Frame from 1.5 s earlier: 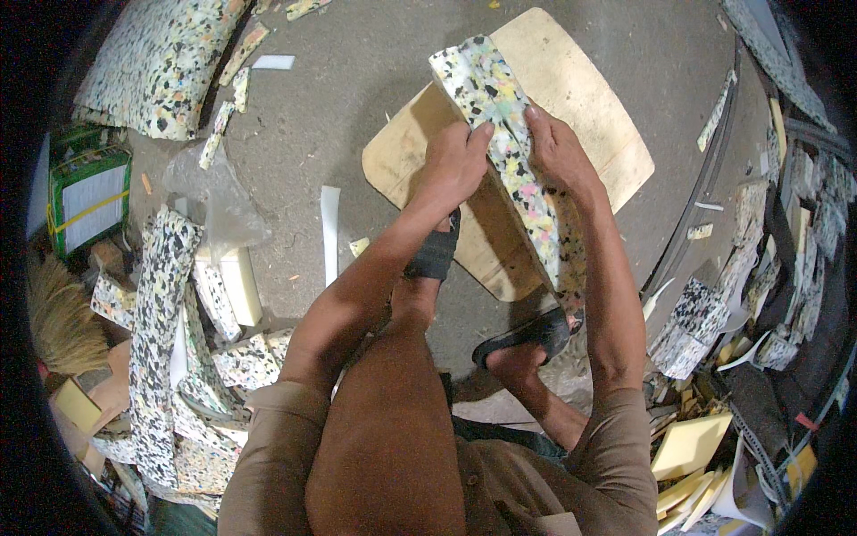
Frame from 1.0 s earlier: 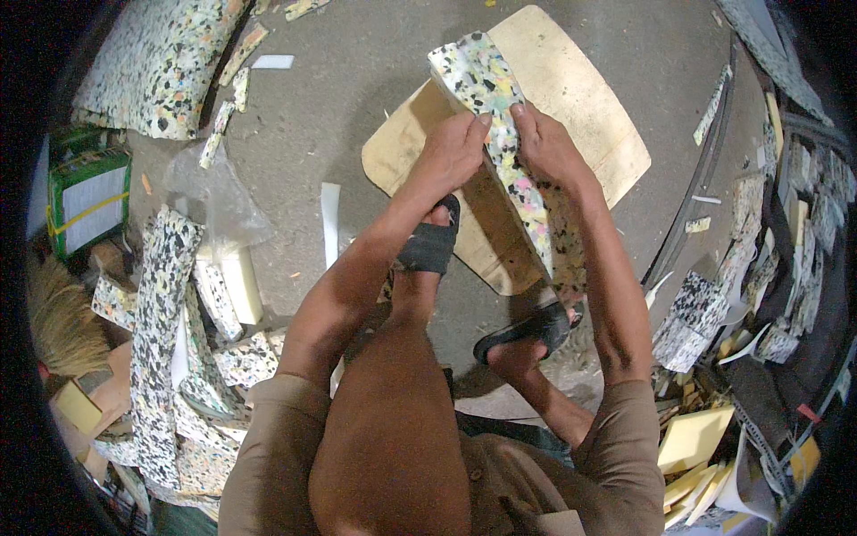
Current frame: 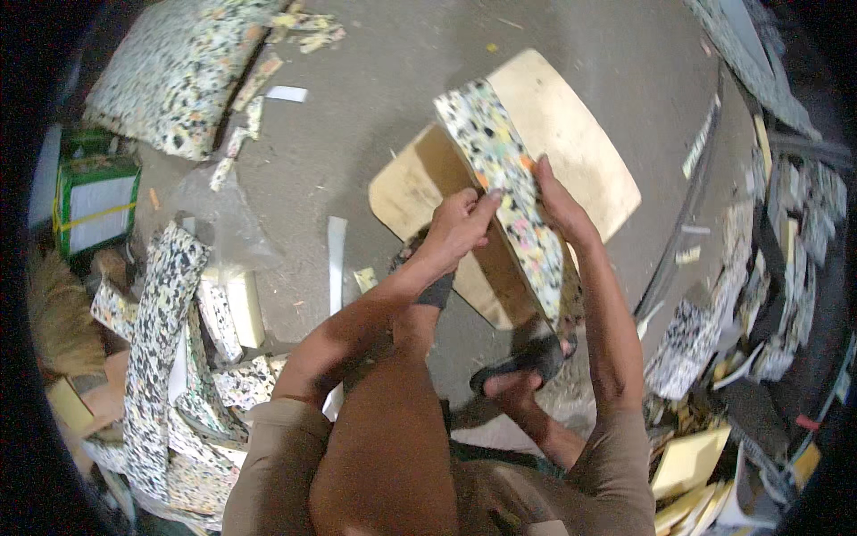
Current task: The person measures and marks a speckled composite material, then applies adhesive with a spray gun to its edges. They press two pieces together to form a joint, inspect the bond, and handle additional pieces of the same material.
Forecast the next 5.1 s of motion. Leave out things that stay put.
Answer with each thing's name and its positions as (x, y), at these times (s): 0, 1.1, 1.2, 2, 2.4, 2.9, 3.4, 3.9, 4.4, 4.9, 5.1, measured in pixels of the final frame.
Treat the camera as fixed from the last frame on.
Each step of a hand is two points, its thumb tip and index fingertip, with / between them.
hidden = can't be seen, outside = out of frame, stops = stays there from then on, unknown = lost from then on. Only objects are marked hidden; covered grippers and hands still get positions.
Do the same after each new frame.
speckled two-layer foam block: (512, 194) (515, 215) (515, 215) (542, 220) (556, 214) (551, 206) (609, 371) (618, 492) outside outside outside
left hand: (486, 188)/(477, 190) (533, 255)/(525, 285) (534, 252)/(526, 283) (458, 192)/(470, 203) (504, 200)/(505, 151) (512, 273)/(476, 135) (562, 405)/(589, 221) outside/(645, 478) unknown
right hand: (541, 151)/(520, 160) (594, 232)/(558, 224) (589, 232)/(555, 226) (584, 303)/(606, 243) (565, 296)/(572, 259) (545, 278)/(566, 230) (593, 423)/(719, 317) (659, 515)/(731, 430) outside unknown

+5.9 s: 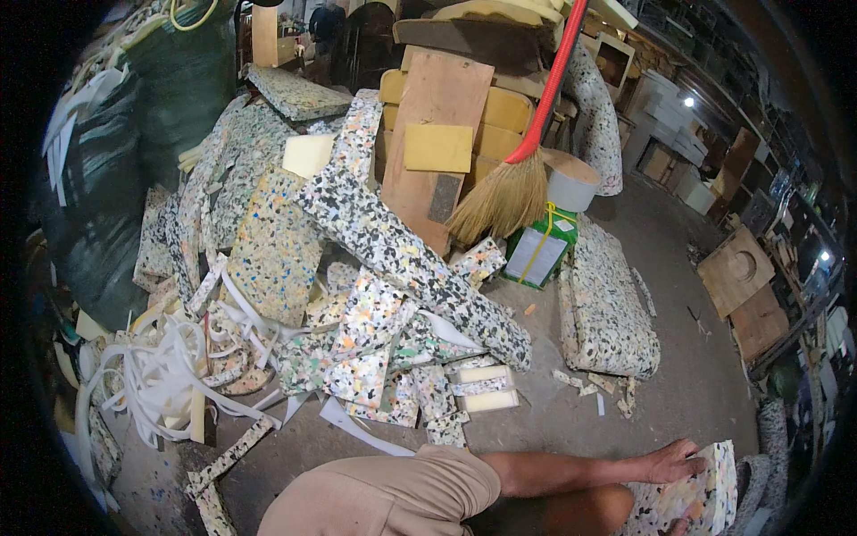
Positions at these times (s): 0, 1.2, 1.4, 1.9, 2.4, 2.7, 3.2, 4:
speckled two-layer foam block: (686, 497) (685, 512) (685, 511) (687, 507) (686, 505) (686, 501) (681, 489) (716, 417)
left hand: (706, 464)/(693, 470) (688, 490)/(689, 486) (685, 491)/(691, 485) (689, 487)/(708, 455) (696, 486)/(719, 452) (697, 497)/(737, 444) (696, 481)/(726, 424) (704, 387)/(710, 394)
right hand: (685, 511)/(722, 516) (686, 533)/outside (687, 533)/outside (673, 524)/(721, 531) (681, 525)/(733, 522) (698, 513)/(727, 502) (698, 504)/(731, 489) (666, 487)/(716, 485)

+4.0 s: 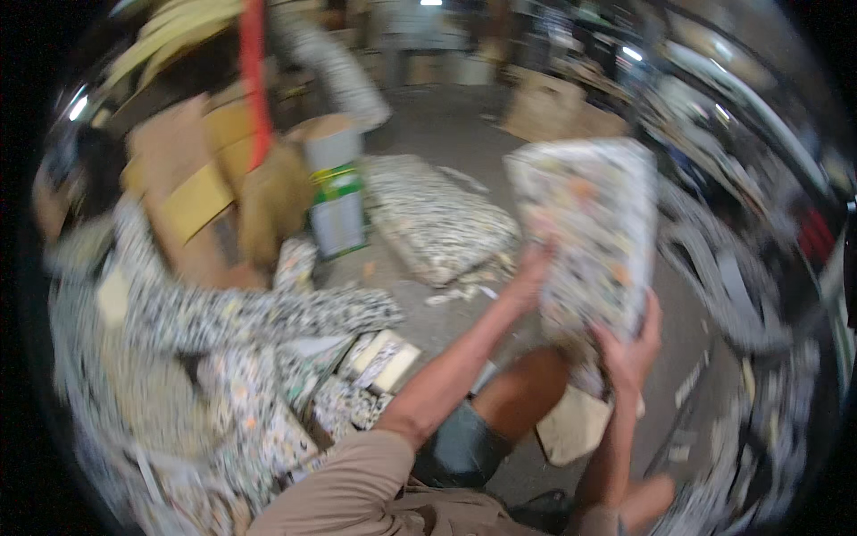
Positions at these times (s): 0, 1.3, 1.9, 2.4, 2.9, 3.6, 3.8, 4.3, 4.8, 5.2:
speckled two-layer foam block: (587, 239) (573, 229) (577, 258) (579, 260) (569, 260) (497, 264) (528, 264) (574, 313) (566, 314) (558, 314)
left hand: (548, 225)/(566, 223) (507, 214)/(540, 206) (506, 223)/(543, 214) (527, 248)/(580, 244) (520, 243)/(568, 237) (475, 270)/(519, 263) (511, 275)/(549, 271) (555, 319)/(563, 307) (554, 339)/(561, 331) (562, 341)/(569, 337)
right hand: (594, 327)/(645, 291) (607, 366)/(676, 316) (594, 349)/(656, 324) (614, 350)/(663, 329) (598, 349)/(651, 329) (534, 327)/(564, 273) (534, 338)/(576, 266) (596, 356)/(628, 292) (576, 354)/(610, 293) (552, 360)/(594, 294)

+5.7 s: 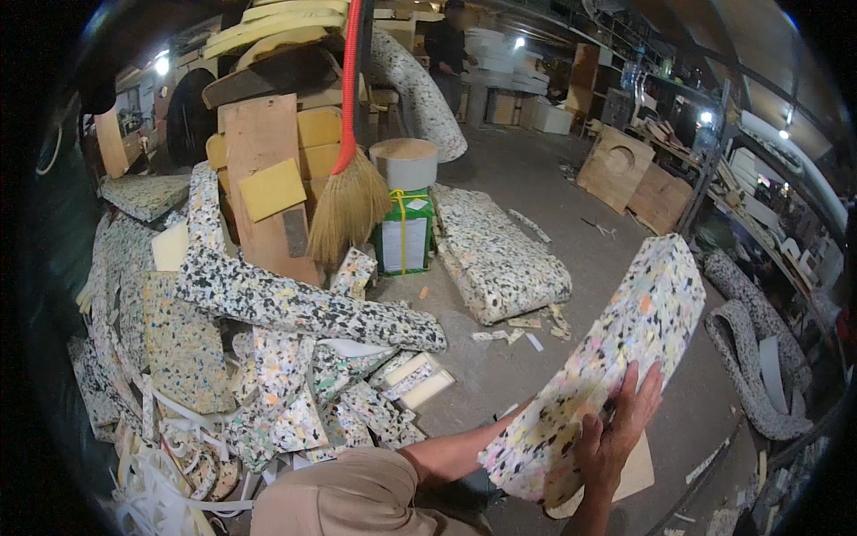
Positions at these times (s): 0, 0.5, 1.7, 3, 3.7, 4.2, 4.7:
speckled two-layer foam block: (605, 373) (606, 381) (629, 405) (613, 415) (587, 397) (591, 395) (596, 427)
left hand: (596, 384)/(603, 393) (597, 376)/(606, 390) (632, 351)/(652, 351) (624, 373)/(632, 345) (582, 357)/(596, 330) (583, 373)/(592, 341) (543, 359)/(561, 359)
right hand: (585, 412)/(638, 365) (593, 415)/(642, 370) (678, 397)/(648, 370) (669, 406)/(662, 365) (624, 380)/(628, 349) (620, 390)/(634, 351) (625, 413)/(667, 400)

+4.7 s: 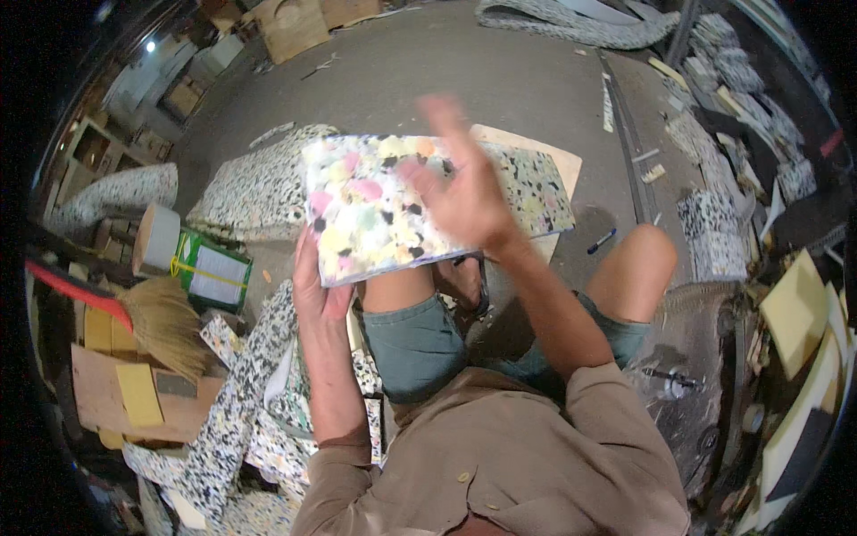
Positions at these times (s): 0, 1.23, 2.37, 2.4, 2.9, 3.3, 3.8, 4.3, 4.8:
speckled two-layer foam block: (428, 204) (429, 172) (490, 135) (490, 137) (498, 155) (490, 162) (491, 169) (489, 183) (487, 159)
left hand: (304, 232)/(324, 207) (311, 200)/(271, 183) (489, 203)/(452, 86) (496, 201)/(456, 90) (455, 161)/(443, 105) (457, 132)/(438, 123) (444, 140)/(455, 118) (431, 135)/(450, 118) (439, 121)/(452, 122)
right hand: (413, 172)/(448, 111) (627, 141)/(599, 119) (482, 170)/(533, 69) (483, 178)/(532, 69) (497, 181)/(550, 103) (487, 152)/(533, 123) (511, 205)/(550, 118) (514, 216)/(518, 130) (499, 196)/(525, 147)

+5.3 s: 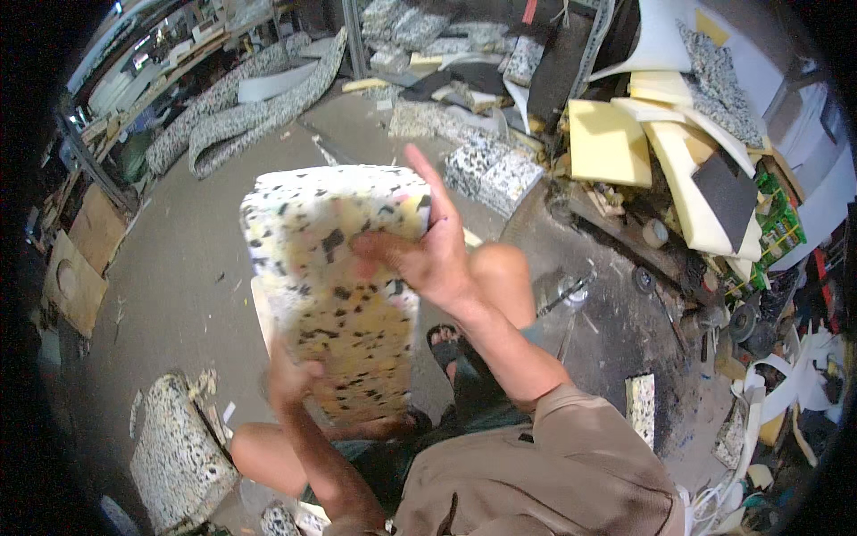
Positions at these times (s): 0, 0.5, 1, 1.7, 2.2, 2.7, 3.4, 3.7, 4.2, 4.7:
speckled two-layer foam block: (341, 284) (303, 270) (315, 242) (344, 231) (359, 206) outside hidden hidden hidden hidden
metal spray gun with coiled hose: (573, 291) (573, 291) (573, 291) (573, 291) (573, 291) (573, 291) (573, 291) (573, 291) (570, 295) (594, 270)
left hand: (327, 355)/(291, 296) (294, 320)/(292, 301) (328, 300)/(317, 290) (361, 302)/(337, 285) (304, 317)/(295, 305) (309, 317)/(295, 306) (278, 331)/(283, 322) (260, 328)/(267, 320) (269, 338)/(267, 335) (282, 341)/(277, 339)
right hand: (355, 260)/(402, 167) (376, 343)/(382, 289) (397, 329)/(404, 304) (405, 322)/(400, 302) (402, 321)/(411, 284) outside (591, 292)/(596, 290) (562, 335)/(576, 348) (581, 293)/(581, 303) (598, 272)/(604, 280)

